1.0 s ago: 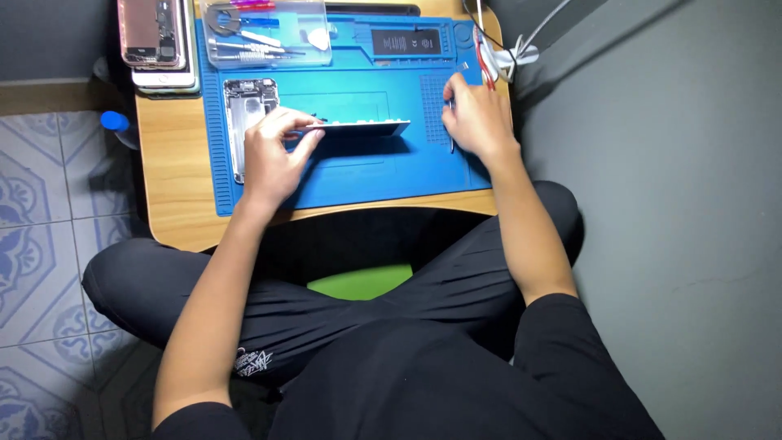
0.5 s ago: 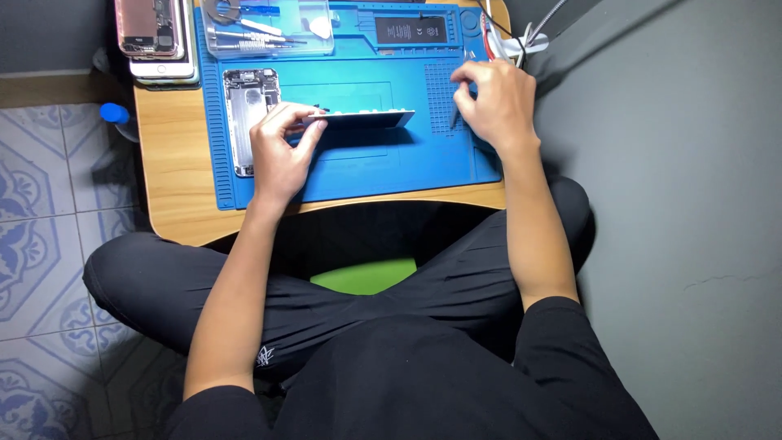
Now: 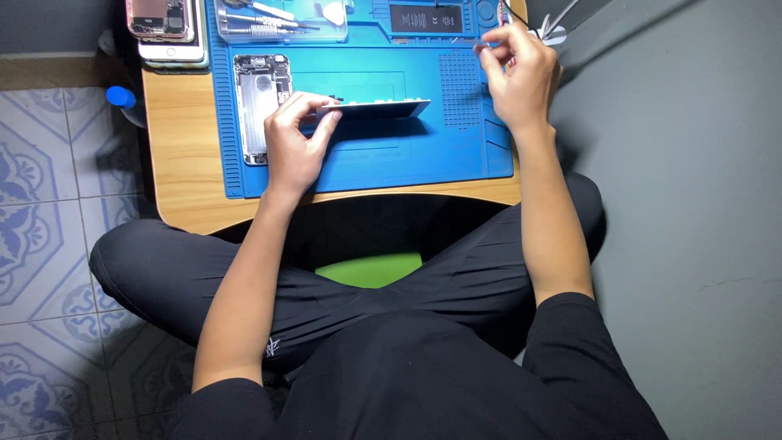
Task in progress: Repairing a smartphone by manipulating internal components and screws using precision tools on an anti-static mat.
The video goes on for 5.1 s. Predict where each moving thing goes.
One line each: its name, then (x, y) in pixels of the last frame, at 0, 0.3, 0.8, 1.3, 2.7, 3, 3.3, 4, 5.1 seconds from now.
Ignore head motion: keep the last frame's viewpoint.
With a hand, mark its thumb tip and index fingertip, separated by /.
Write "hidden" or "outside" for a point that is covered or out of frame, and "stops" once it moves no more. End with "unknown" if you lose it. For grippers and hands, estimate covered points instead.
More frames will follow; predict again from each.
metal tweezers: (492, 45) (488, 41) (498, 17) (492, 18) (466, 40) (466, 42) (454, 45) (467, 50) (466, 51)
right hand: (482, 47)/(485, 39) (469, 51)/(471, 48) (483, 21)/(483, 21) (479, 19)/(478, 17) (453, 40)/(453, 43) (451, 41)/(447, 40) (443, 44)/(441, 42) (454, 49)/(453, 49) (453, 51)/(452, 51)

